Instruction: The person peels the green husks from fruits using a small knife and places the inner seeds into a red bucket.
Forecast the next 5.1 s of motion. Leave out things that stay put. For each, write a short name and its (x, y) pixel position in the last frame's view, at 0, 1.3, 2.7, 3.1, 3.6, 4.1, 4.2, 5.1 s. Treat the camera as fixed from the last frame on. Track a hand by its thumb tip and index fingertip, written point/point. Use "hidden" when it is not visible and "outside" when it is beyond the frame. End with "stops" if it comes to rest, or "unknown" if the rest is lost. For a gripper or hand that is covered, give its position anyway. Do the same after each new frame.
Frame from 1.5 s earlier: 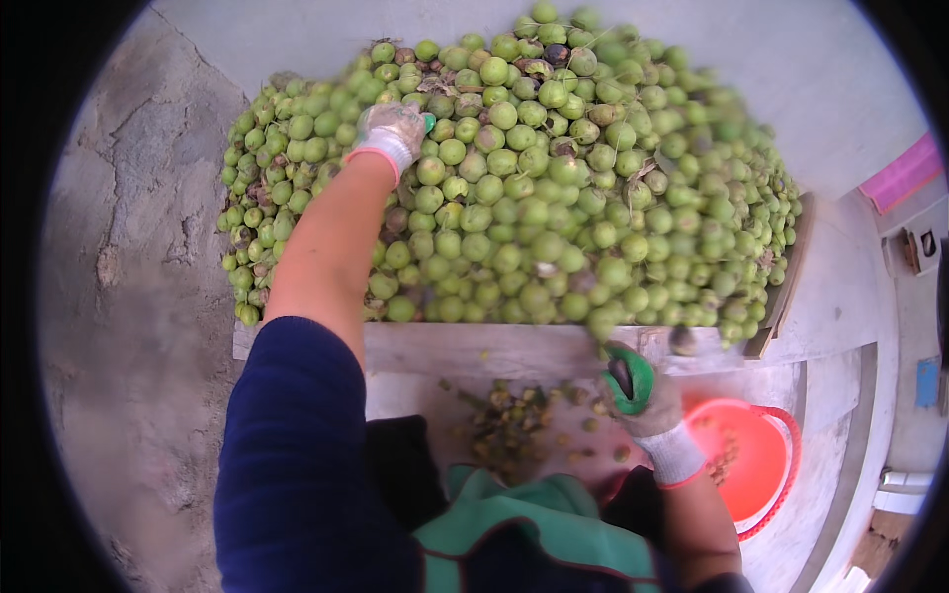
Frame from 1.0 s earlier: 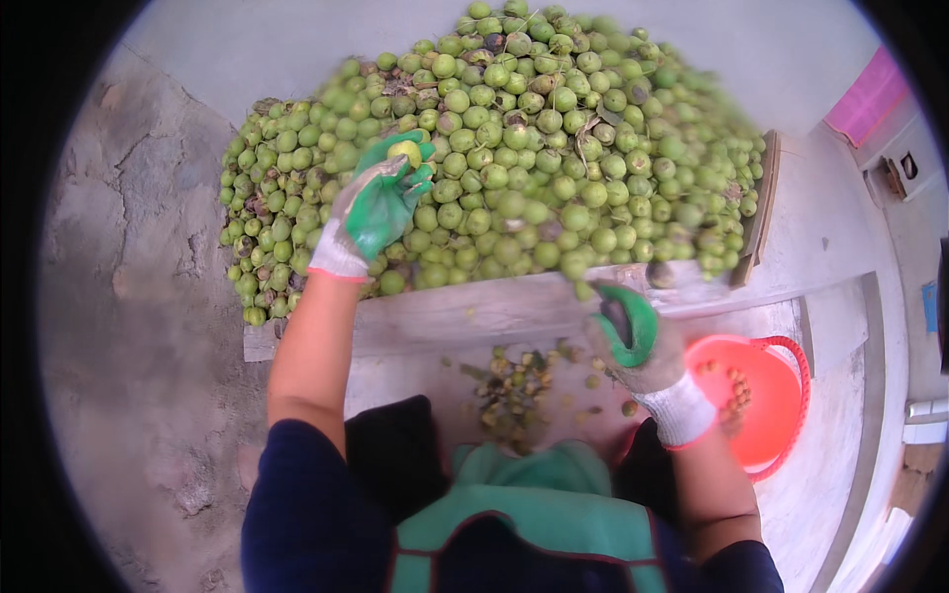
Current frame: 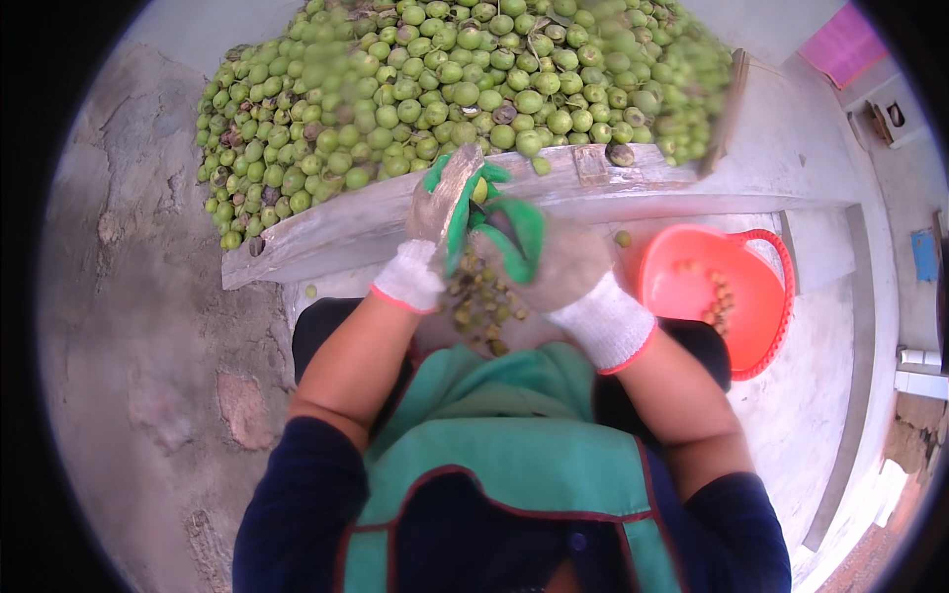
small dark curved knife: (500, 222) (506, 204) (392, 160) stops
left hand: (468, 157)/(487, 164) (467, 150)/(497, 172) (237, 192)/(224, 195) (252, 87)/(236, 84) (301, 112)/(292, 90) (269, 132)/(265, 118) (271, 136)/(267, 113) (281, 143)/(280, 122)
right hand: (489, 244)/(501, 205) (505, 225)/(503, 211) (399, 170)/(389, 134) stops

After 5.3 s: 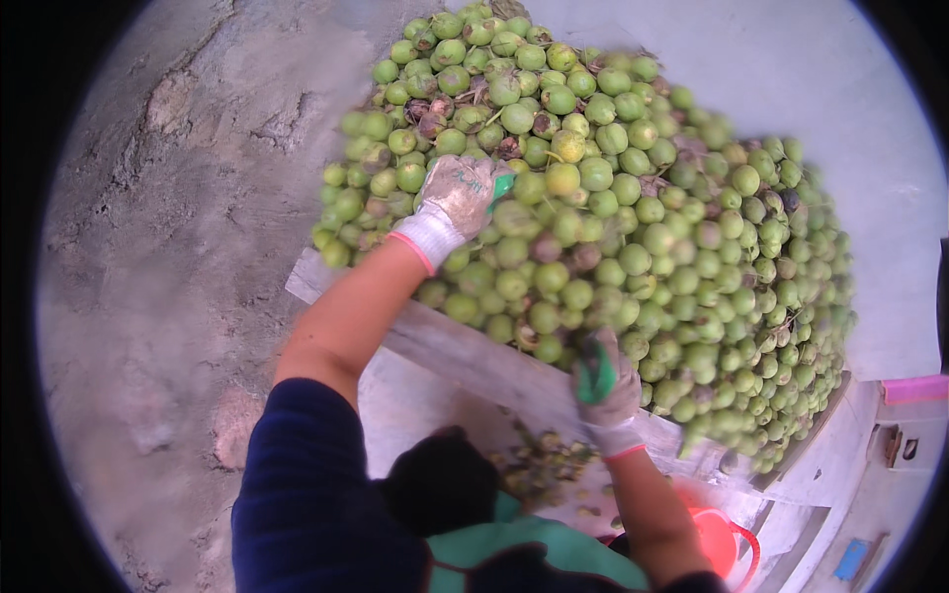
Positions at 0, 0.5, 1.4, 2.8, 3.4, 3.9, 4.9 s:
small dark curved knife: (587, 353) (584, 351) (571, 362) (571, 364) (632, 460) (739, 567) (699, 564)
green walnut fruit: hidden hidden hidden hidden (514, 234) (697, 553) (688, 541)
left hand: (486, 207)/(503, 175) (410, 107)/(399, 86) (441, 123)/(444, 107) (462, 112)/(443, 92) (517, 265)/(537, 210) (677, 557)/(710, 540) (675, 560)/(695, 527)
right hand: (583, 366)/(607, 328) (579, 366)/(604, 328) (574, 368)/(576, 341) (570, 375)/(575, 344) (634, 468)/(639, 451) (733, 563)/(730, 544) (684, 563)/(713, 544)

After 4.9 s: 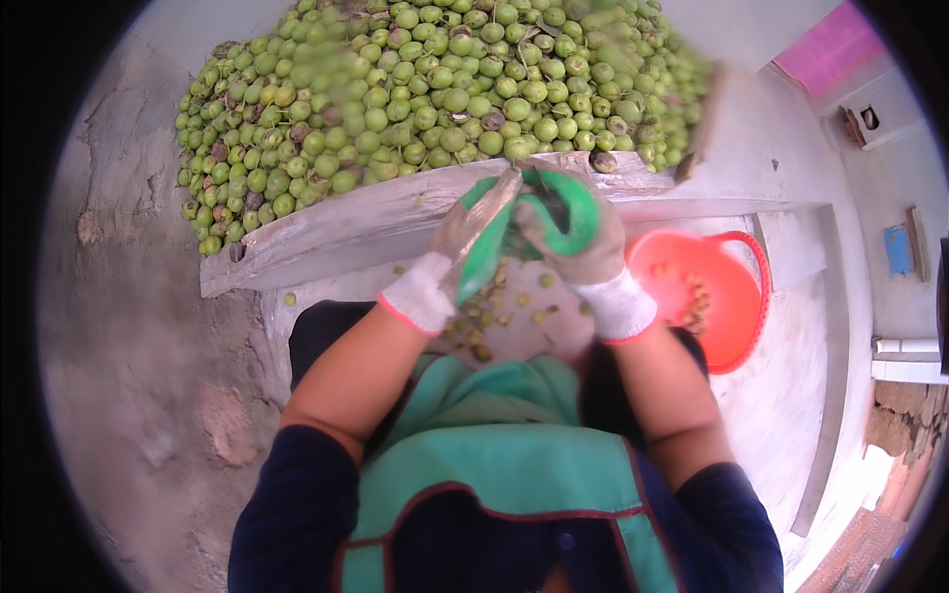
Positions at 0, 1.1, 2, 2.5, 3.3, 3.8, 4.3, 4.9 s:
small dark curved knife: (550, 202) (556, 208) (565, 219) (621, 199) (561, 223) (584, 199) (333, 203) (385, 198)
green walnut fruit: (517, 193) (528, 194) (536, 212) (507, 211) (528, 223) hidden hidden hidden
left hand: (519, 216)/(518, 180) (536, 221)/(552, 195) (513, 191)/(554, 200) (506, 192)/(533, 199) (535, 225)/(554, 240) (419, 125)/(415, 110) (201, 197)/(199, 197) (218, 174)/(206, 166)
right hand: (522, 207)/(536, 170) (531, 204)/(546, 189) (532, 237)/(555, 180) (588, 194)/(609, 161) (534, 238)/(543, 214) (571, 198)/(576, 181) (326, 219)/(324, 200) (371, 208)/(376, 194)

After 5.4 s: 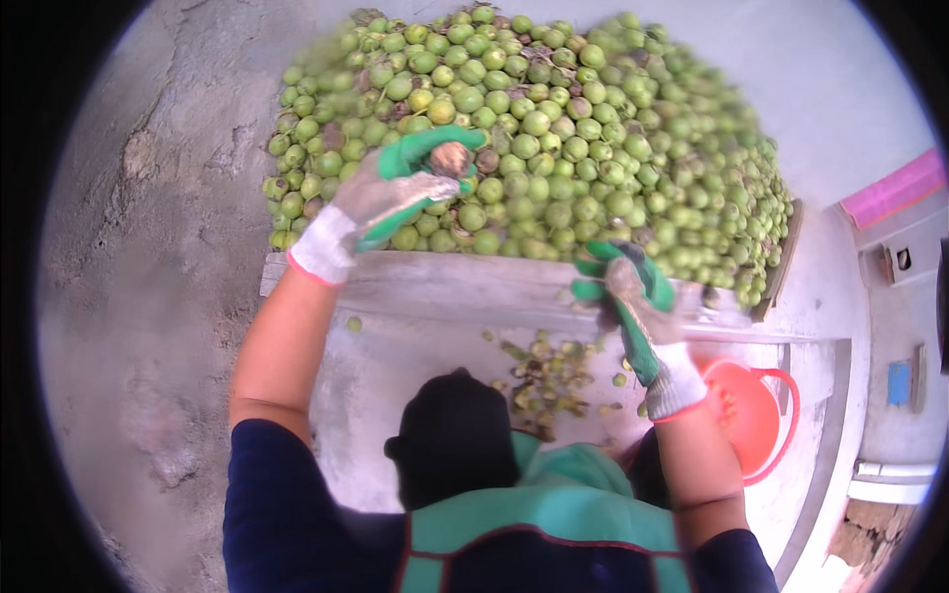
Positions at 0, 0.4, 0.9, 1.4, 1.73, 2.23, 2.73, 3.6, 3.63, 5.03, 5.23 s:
small dark curved knife: (635, 262) (739, 358) (792, 392) (835, 429) (758, 432) (728, 427) (733, 435) (769, 353) (755, 360) (753, 352) (731, 345)
left hand: (455, 181)/(472, 140) (702, 363)/(702, 335) (670, 388)/(666, 369) (663, 374)/(666, 354) (657, 401)/(664, 381) (624, 394)/(627, 377) (616, 381)/(619, 363) (655, 405)/(672, 363) (656, 404)/(672, 363) (622, 241)/(622, 222) (635, 290)/(649, 271)
right hand: (617, 260)/(599, 249) (741, 348)/(727, 340) (784, 384)/(784, 377) (833, 419)/(834, 408) (760, 426)/(756, 424) (734, 423)/(725, 433) (731, 422)/(723, 428) (760, 373)/(760, 338) (750, 378)/(747, 347) (747, 367)/(743, 343) (724, 357)/(722, 333)

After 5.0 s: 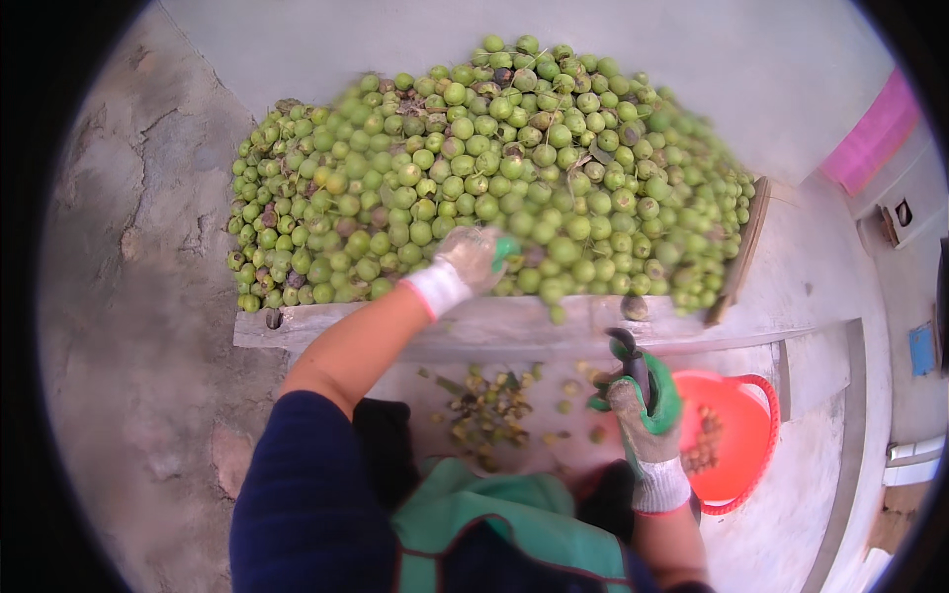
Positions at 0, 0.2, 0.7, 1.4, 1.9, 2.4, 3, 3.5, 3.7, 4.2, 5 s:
small dark curved knife: (633, 363) (607, 358) (516, 438) hidden hidden (527, 275) (518, 340) (518, 401) (521, 401) (535, 362) (538, 395)
mottled green walnut fruit: hidden hidden hidden hidden hidden hidden (357, 188) (490, 346) (506, 355) (518, 340) (529, 374)
left hand: (503, 266)/(504, 248) (514, 314)/(532, 292) (438, 238)/(441, 223) (452, 236)/(456, 223) (496, 245)/(507, 229) (407, 218)/(407, 203) (346, 169)/(376, 174) (499, 317)/(520, 343) (512, 334)/(526, 351) (512, 318)/(529, 328) (524, 386)/(538, 372)
right hand: (616, 382)/(624, 353) (590, 374)/(600, 346) (513, 454)/(522, 442) (482, 488)/(492, 482) (472, 472)/(477, 465) (498, 291)/(516, 276) (496, 354)/(517, 323) (493, 415)/(512, 392) (501, 413)/(520, 397) (539, 384)/(526, 379) (519, 401)/(540, 388)

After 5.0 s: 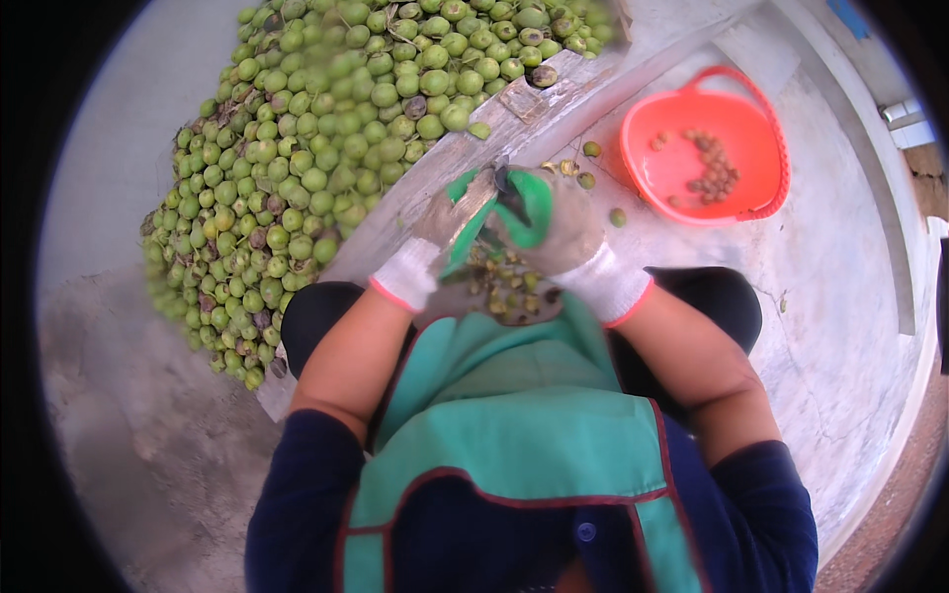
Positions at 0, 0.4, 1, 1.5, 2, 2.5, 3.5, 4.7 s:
small dark curved knife: (509, 193) (531, 191) (521, 191) (544, 178) (555, 144) (688, 153) (453, 156) (456, 193)
mottled green walnut fruit: (491, 190) (480, 195) (499, 189) (514, 181) (530, 180) hidden hidden hidden
left hand: (495, 203)/(497, 183) (468, 172)/(496, 182) (499, 213)/(502, 177) (499, 170)/(508, 161) (506, 173)/(515, 160) (549, 220)/(533, 180) (181, 307)/(172, 311) (143, 290)/(148, 271)
right hand: (496, 212)/(506, 186) (493, 206)/(501, 185) (492, 214)/(505, 185) (513, 196)/(514, 160) (550, 174)/(522, 163) (692, 144)/(685, 152) (432, 173)/(445, 155) (440, 203)/(440, 181)

